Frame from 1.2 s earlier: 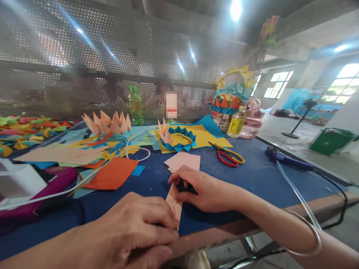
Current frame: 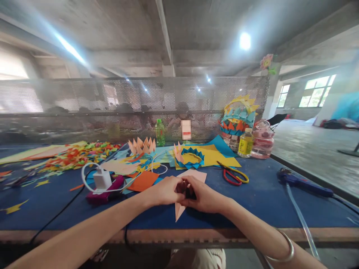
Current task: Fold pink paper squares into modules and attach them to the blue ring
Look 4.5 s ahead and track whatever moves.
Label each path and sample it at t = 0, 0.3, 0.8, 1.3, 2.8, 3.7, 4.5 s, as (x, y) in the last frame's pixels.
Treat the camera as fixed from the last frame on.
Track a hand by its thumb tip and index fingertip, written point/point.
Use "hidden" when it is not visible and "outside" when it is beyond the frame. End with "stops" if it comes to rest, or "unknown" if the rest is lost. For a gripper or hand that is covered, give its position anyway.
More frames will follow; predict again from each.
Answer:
folded pink paper module: (180, 205) (179, 206) (177, 180) (181, 166) (180, 169) stops
left hand: (182, 198)/(185, 196) (183, 213)/(186, 197) (184, 185)/(179, 183) (191, 169)/(186, 171) (193, 172)/(183, 181) (191, 169)/(184, 179) (188, 163)/(181, 175)
right hand: (182, 204)/(178, 185) (182, 204)/(178, 186) (180, 186)/(179, 178) (183, 174)/(186, 184) (187, 176)/(187, 183) (185, 175)/(192, 183) (187, 175)/(191, 182)

